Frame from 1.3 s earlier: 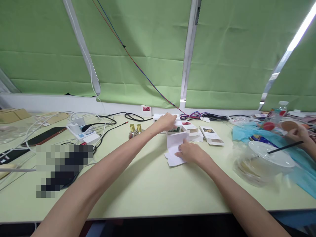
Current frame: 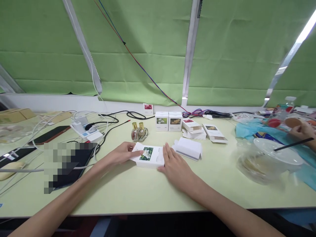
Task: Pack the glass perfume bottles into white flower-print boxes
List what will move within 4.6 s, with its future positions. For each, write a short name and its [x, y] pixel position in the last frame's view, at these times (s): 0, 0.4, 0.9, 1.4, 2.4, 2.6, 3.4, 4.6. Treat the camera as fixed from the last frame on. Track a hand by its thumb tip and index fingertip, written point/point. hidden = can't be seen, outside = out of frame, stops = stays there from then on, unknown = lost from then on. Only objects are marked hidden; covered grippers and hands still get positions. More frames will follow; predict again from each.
white box with dark green flower print: [150, 156] [150, 157] [149, 156] [150, 155] [150, 157] [151, 157] [173, 130] [170, 136]
white cardboard insert: hidden hidden hidden hidden hidden [127, 160] [151, 155] [162, 153]
round glass perfume bottle with silver cap: hidden hidden hidden hidden hidden hidden [152, 161] [120, 142]
left hand: [148, 152]/[143, 155] [147, 150]/[142, 155] [139, 158]/[144, 152] [137, 159]/[143, 154] [140, 163]/[143, 162] [132, 159]/[133, 158] [140, 157]/[138, 158] [121, 134]/[116, 135]
right hand: [159, 168]/[163, 148] [161, 168]/[168, 154] [156, 169]/[157, 149] [157, 168]/[158, 149] [159, 168]/[158, 150] [161, 167]/[159, 150] [180, 135]/[180, 134] [167, 149]/[167, 152]

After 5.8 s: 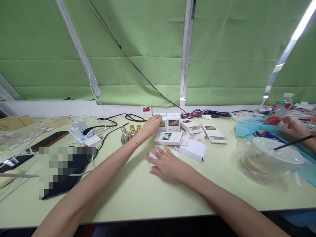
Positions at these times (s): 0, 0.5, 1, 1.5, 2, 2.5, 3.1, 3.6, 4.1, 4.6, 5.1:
white box with dark green flower print: [169, 138] [168, 143] [168, 149] [173, 142] stops
white cardboard insert: [159, 156] [165, 148] [197, 131] stops
white box with light green flower print: [161, 124] [160, 125] [152, 143] [141, 158] [147, 160] [148, 162] [149, 163] [148, 162] [147, 162] [147, 162] [149, 164]
left hand: [160, 123]/[162, 121] [160, 126]/[160, 123] [156, 132]/[153, 131] [143, 144]/[141, 141] [144, 152]/[143, 151] [145, 156]/[139, 154] [145, 157]/[138, 154] [136, 145]/[135, 145] [131, 170]/[140, 161] [131, 169]/[141, 162] [139, 174]/[143, 171]
right hand: [151, 171]/[147, 157] [168, 139]/[157, 134] [164, 155]/[163, 139] [169, 144]/[168, 140] [150, 173]/[150, 147] [155, 175]/[155, 150] [161, 170]/[165, 154] [158, 173]/[171, 161] [153, 175]/[155, 154] [155, 172]/[156, 154] [154, 177]/[158, 157]

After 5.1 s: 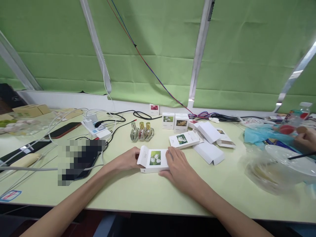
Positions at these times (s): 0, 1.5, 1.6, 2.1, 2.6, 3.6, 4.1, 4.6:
white box with light green flower print: [157, 160] [175, 159] stops
white cardboard insert: hidden [152, 152] [152, 151] [158, 146] [159, 134] [167, 114] [162, 137] [162, 134]
round glass perfume bottle with silver cap: hidden [145, 153] [145, 153] [152, 145] [152, 135] [157, 134] stops
left hand: [148, 168]/[151, 166] [151, 143]/[149, 143] [151, 143]/[149, 142] [157, 135]/[157, 137] [158, 127]/[158, 128] [164, 110]/[168, 107] [162, 127]/[165, 129] [164, 125]/[165, 129]
right hand: [161, 172]/[165, 154] [182, 173]/[185, 157] [181, 173]/[185, 157] [181, 172]/[184, 156] [180, 172]/[183, 155] [179, 171]/[183, 156] [180, 173]/[184, 158] [180, 173]/[184, 159]

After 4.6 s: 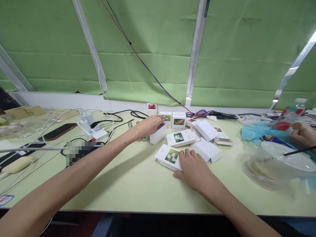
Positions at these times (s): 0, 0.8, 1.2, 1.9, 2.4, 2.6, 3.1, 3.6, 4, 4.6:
white box with light green flower print: [170, 158] [203, 121] [203, 118] [193, 117] [198, 123] stops
white cardboard insert: [158, 134] [184, 129] [183, 134] stops
white box with light green flower print: [166, 120] [166, 120] [167, 117] [165, 120] [163, 112] [161, 125] [161, 159] stops
left hand: [161, 125]/[162, 128] [178, 127]/[180, 123] [171, 121]/[174, 119] [166, 120]/[167, 114] [165, 109]/[161, 106] [163, 116]/[157, 118] [156, 154]/[150, 162] [157, 158]/[150, 164] [157, 158]/[149, 163] [156, 154]/[147, 162]
right hand: [177, 173]/[181, 158] [207, 123]/[208, 133] [207, 112]/[203, 113] [192, 120]/[196, 119] [178, 122]/[180, 120] [167, 134]/[167, 131] [167, 156]/[168, 159] [173, 155]/[169, 151] [176, 159]/[170, 153] [181, 160]/[171, 154]

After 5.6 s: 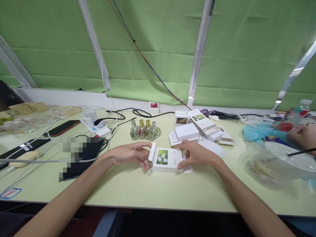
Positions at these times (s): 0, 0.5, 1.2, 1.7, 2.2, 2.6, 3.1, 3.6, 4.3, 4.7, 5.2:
white box with light green flower print: [166, 159] [166, 159] [166, 158] [166, 158] [165, 158] [165, 159] [168, 157] [175, 160] [178, 160] [178, 159] [176, 159]
round glass perfume bottle with silver cap: hidden hidden hidden hidden hidden hidden hidden [148, 149] [156, 134] stops
left hand: [154, 154]/[157, 153] [150, 159]/[155, 157] [154, 162]/[159, 156] [151, 160]/[158, 154] [152, 161]/[156, 160] [155, 163]/[156, 163] [152, 153]/[153, 152] [145, 141]/[145, 141] [157, 127]/[158, 127] [157, 124]/[157, 124] [163, 155]/[162, 150]
right hand: [176, 169]/[173, 150] [176, 169]/[175, 156] [176, 168]/[174, 152] [176, 168]/[174, 149] [175, 168]/[174, 150] [175, 170]/[173, 149] [176, 171]/[176, 154] [185, 175]/[184, 157] [188, 174]/[187, 158] [187, 174]/[186, 157] [186, 176]/[181, 149]

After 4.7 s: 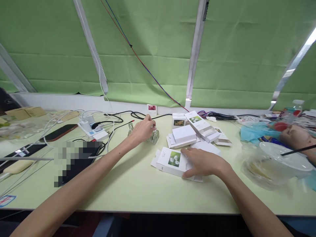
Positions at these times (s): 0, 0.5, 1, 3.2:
white box with light green flower print: [175, 162] [173, 161] [179, 145] [146, 122]
white cardboard insert: hidden [157, 153] [159, 133] hidden
left hand: [154, 127]/[155, 127] [160, 158]/[159, 153] [160, 129]/[161, 122] [123, 140]/[127, 140]
right hand: [184, 177]/[183, 160] [183, 179]/[178, 151] [183, 162]/[186, 145] [151, 129]/[154, 122]

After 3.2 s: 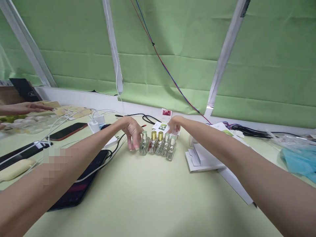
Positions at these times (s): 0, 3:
left hand: [137, 151]/[140, 150] [177, 122]/[183, 120]

